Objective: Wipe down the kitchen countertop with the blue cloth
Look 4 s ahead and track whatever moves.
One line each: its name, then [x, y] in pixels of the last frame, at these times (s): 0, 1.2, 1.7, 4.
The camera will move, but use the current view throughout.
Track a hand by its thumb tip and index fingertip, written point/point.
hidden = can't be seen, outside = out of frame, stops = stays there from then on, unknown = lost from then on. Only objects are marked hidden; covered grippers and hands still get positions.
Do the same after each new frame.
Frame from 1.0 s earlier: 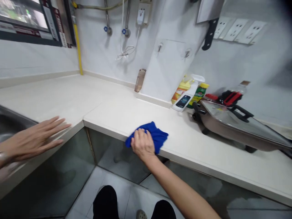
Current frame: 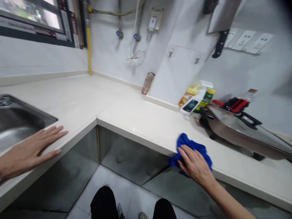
blue cloth: [191, 155] [107, 123] [87, 127] hidden
right hand: [178, 160]/[176, 149] [97, 124]/[94, 118] [70, 133]/[66, 130] unknown

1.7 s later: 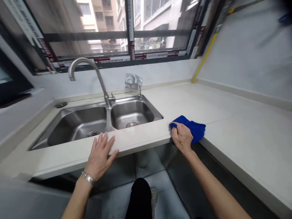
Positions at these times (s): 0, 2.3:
blue cloth: [188, 130] [36, 183]
right hand: [174, 128]/[170, 124] [36, 181]/[42, 171]

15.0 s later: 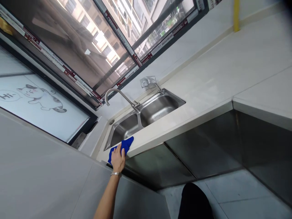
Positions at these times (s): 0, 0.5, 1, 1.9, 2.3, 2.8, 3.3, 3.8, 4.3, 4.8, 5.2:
blue cloth: [120, 150] [138, 143] [163, 130] [209, 101] [214, 91] [214, 76] outside hidden hidden hidden outside
left hand: [123, 149]/[121, 144] [140, 150]/[140, 139] [166, 139]/[167, 126] [219, 108]/[220, 96] [227, 88]/[225, 84] [231, 69]/[223, 67] outside unknown

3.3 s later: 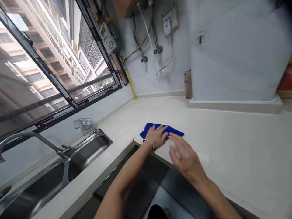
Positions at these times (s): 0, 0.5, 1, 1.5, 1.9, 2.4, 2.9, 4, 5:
blue cloth: [161, 131] [192, 150] [186, 152] [224, 190] [168, 154] [145, 136] [173, 125] outside [285, 217]
left hand: [169, 134]/[168, 126] [194, 162]/[195, 146] [156, 152]/[158, 139] [205, 202]/[209, 184] [156, 156]/[161, 148] [137, 142]/[140, 133] [155, 139]/[156, 130] [161, 141]/[160, 131] [159, 139]/[160, 130]
right hand: [172, 146]/[167, 135] [209, 162]/[203, 150] [174, 154]/[168, 144] [222, 206]/[198, 182] [167, 165]/[157, 151] [139, 143]/[138, 135] [165, 124]/[166, 120] outside outside/[259, 196]

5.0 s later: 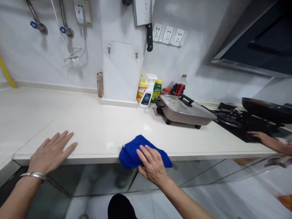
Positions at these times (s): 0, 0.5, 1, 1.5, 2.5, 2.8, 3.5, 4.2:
blue cloth: [142, 155] [195, 149] [195, 134] [153, 125] [97, 114] [93, 110] [77, 116] [62, 145]
left hand: [71, 145]/[71, 134] [69, 146]/[72, 140] [72, 145]/[72, 137] [72, 145]/[72, 134] [71, 146]/[72, 136] [70, 147]/[70, 137] [72, 146]/[67, 132] [65, 139]/[63, 138]
right hand: [140, 164]/[136, 151] [196, 158]/[194, 145] [186, 133]/[190, 132] [149, 126]/[151, 120] [89, 115]/[96, 112] [85, 111]/[91, 108] [67, 119]/[69, 112] [86, 148]/[78, 145]

